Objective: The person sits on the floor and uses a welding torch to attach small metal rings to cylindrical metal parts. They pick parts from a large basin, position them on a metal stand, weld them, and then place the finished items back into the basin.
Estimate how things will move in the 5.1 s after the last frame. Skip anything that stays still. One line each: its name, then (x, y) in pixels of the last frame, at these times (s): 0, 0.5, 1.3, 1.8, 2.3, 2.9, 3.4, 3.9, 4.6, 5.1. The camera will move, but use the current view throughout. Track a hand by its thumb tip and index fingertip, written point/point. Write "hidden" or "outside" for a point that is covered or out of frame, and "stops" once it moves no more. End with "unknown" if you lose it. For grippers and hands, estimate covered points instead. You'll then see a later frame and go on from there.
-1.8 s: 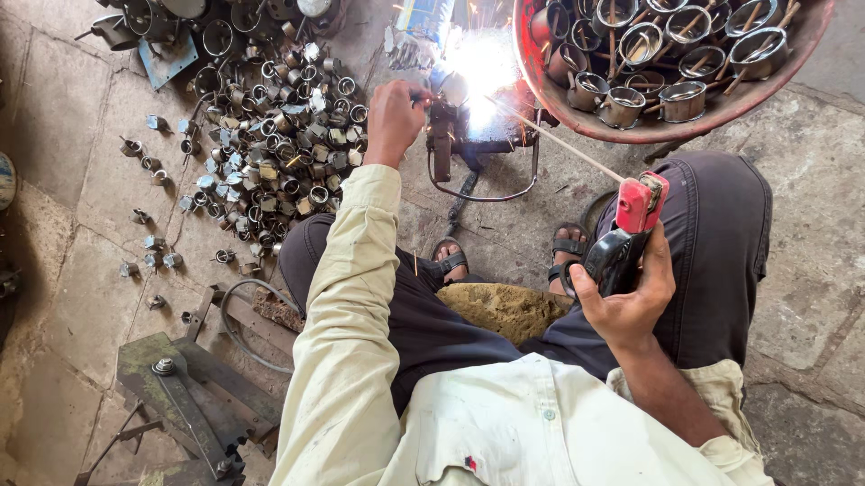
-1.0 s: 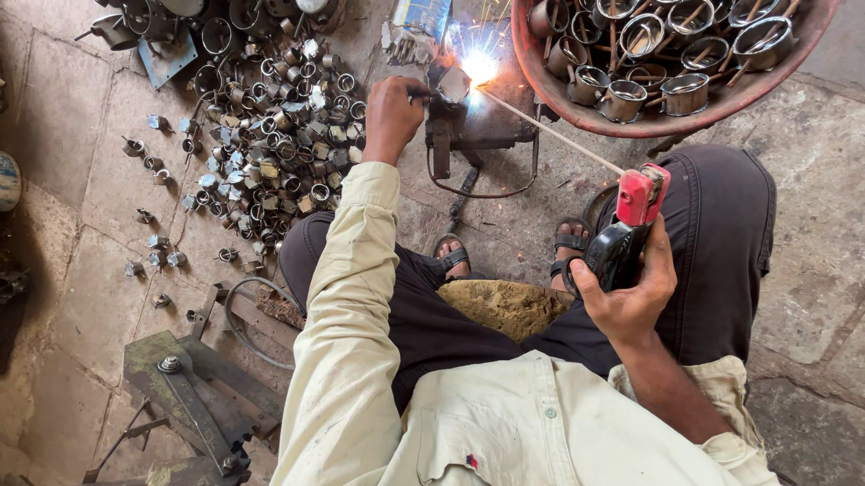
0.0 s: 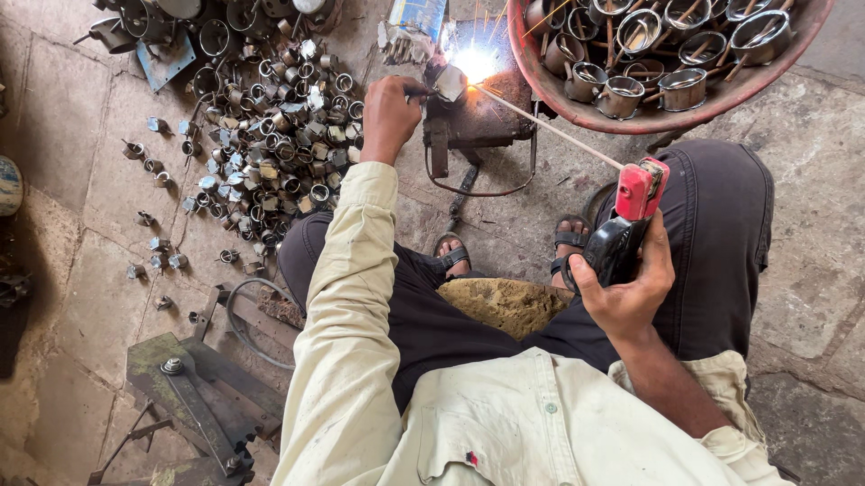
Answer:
red and black electrode holder with welding rod: (629, 224) (638, 223) (632, 221) (640, 218) (634, 216) (663, 215) (693, 226) (827, 226) (822, 221) (817, 216)
metal cylinder part with plate and pin: (449, 84) (449, 85) (447, 87) (449, 85) (448, 87) (447, 83) (450, 91) (335, 129) hidden hidden
left hand: (419, 96)/(426, 90) (419, 97)/(424, 91) (421, 97)/(426, 88) (414, 97)/(419, 90) (418, 97)/(425, 91) (420, 95)/(423, 88) (416, 104)/(425, 94) (338, 127)/(306, 120) outside outside
right hand: (578, 256)/(648, 203) (585, 256)/(658, 202) (579, 254)/(649, 201) (588, 251)/(657, 199) (584, 251)/(647, 195) (604, 246)/(681, 203) (629, 249)/(713, 212) (765, 236)/(798, 222) (776, 234)/(816, 212) (770, 230)/(811, 204)

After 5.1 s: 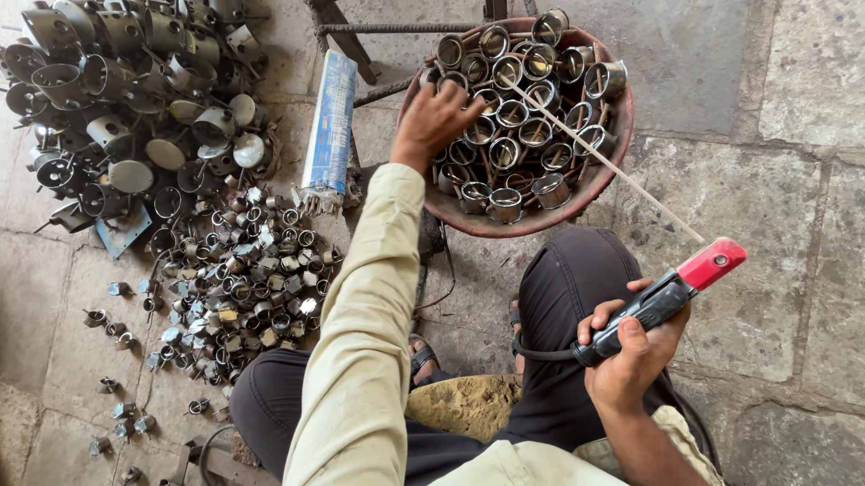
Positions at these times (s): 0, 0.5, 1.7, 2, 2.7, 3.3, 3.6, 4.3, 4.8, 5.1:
red and black electrode holder with welding rod: (665, 297) (648, 307) (536, 352) (528, 355) (523, 357) (519, 355) (522, 355) (520, 351) (533, 338) (533, 337)
metal cylinder part with plate and pin: hidden (384, 205) (380, 224) (380, 225) (382, 223) stops
left hand: (458, 104)/(472, 94) (367, 206)/(358, 202) (352, 233)/(353, 224) (358, 241)/(357, 233) (353, 241)/(364, 231) (356, 239)/(363, 238) (354, 240)/(363, 237) (357, 236)/(366, 235) stops
right hand: (629, 317)/(664, 284) (595, 326)/(652, 295) (498, 385)/(551, 332) (496, 388)/(542, 335) (490, 391)/(535, 338) (489, 388)/(536, 336) (490, 387)/(537, 335) (489, 384)/(533, 332) (499, 377)/(543, 321) (499, 375)/(543, 317)

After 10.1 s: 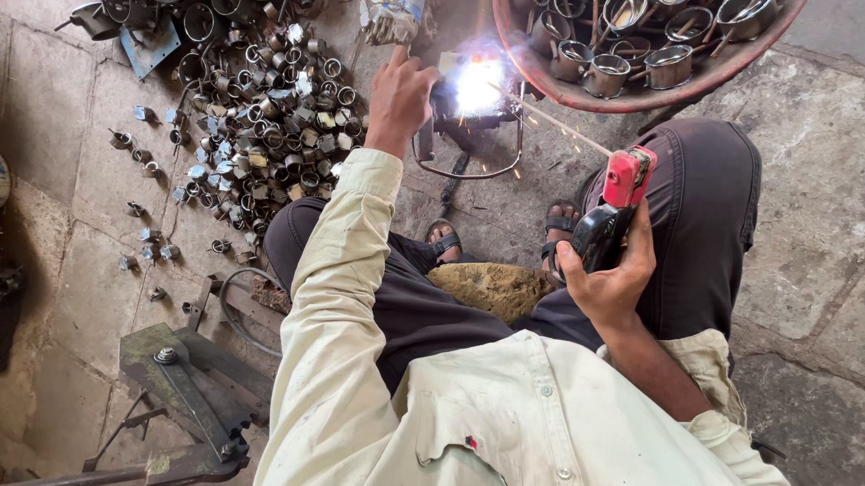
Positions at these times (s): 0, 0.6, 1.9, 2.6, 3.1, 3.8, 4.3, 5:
red and black electrode holder with welding rod: (616, 209) (641, 211) (805, 196) (793, 192) (779, 191) (659, 201) (606, 219) (591, 231)
metal cylinder part with plate and pin: (451, 69) (452, 71) (267, 50) hidden hidden hidden hidden hidden
metal cylinder part with plate and pin: hidden hidden hidden hidden outside (442, 101) stops
left hand: (422, 88)/(435, 78) (420, 95)/(430, 86) (331, 46)/(323, 11) (591, 29)/(603, 26) (590, 3)/outside (421, 115)/(418, 109) (412, 119)/(416, 104) (413, 123)/(417, 110)
right hand: (563, 243)/(634, 191) (582, 242)/(660, 196) (751, 206)/(811, 184) (756, 209)/(780, 181) (739, 209)/(787, 169) (595, 232)/(689, 181) (562, 253)/(632, 208) (547, 260)/(610, 215)

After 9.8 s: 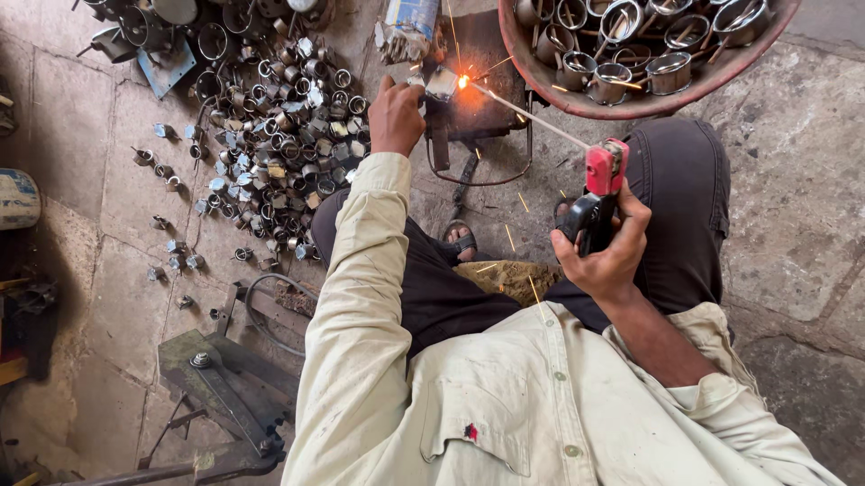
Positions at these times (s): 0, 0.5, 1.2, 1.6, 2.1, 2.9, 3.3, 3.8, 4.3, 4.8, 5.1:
red and black electrode holder with welding rod: (599, 197) (595, 197) (590, 194) (605, 190) (591, 198) (606, 195) (717, 179) (775, 168) (760, 170) (763, 164) (752, 161)
metal cylinder part with plate and pin: (442, 85) (442, 83) (440, 83) (440, 84) (440, 80) (440, 79) (440, 85) (233, 75) hidden hidden hidden
shiny metal cylinder part with pin: (620, 20) (620, 20) (620, 20) (620, 20) (620, 20) (620, 20) (620, 20) (620, 20) (620, 20) (620, 20) (606, 8)
left hand: (412, 107)/(420, 97) (408, 106)/(419, 96) (415, 107)/(419, 99) (412, 105)/(421, 97) (412, 104)/(421, 93) (416, 100)/(423, 90) (408, 107)/(416, 93) (257, 111)/(243, 102) (606, 73)/(611, 19) (638, 31)/outside (597, 33)/outside
right hand: (555, 227)/(616, 184) (552, 228)/(610, 184) (550, 227)/(607, 181) (558, 224)/(621, 180) (550, 229)/(612, 184) (560, 225)/(627, 182) (656, 200)/(724, 172) (781, 187)/(776, 162) (791, 185)/(756, 152) (789, 183)/(763, 149) (779, 186)/(749, 150)

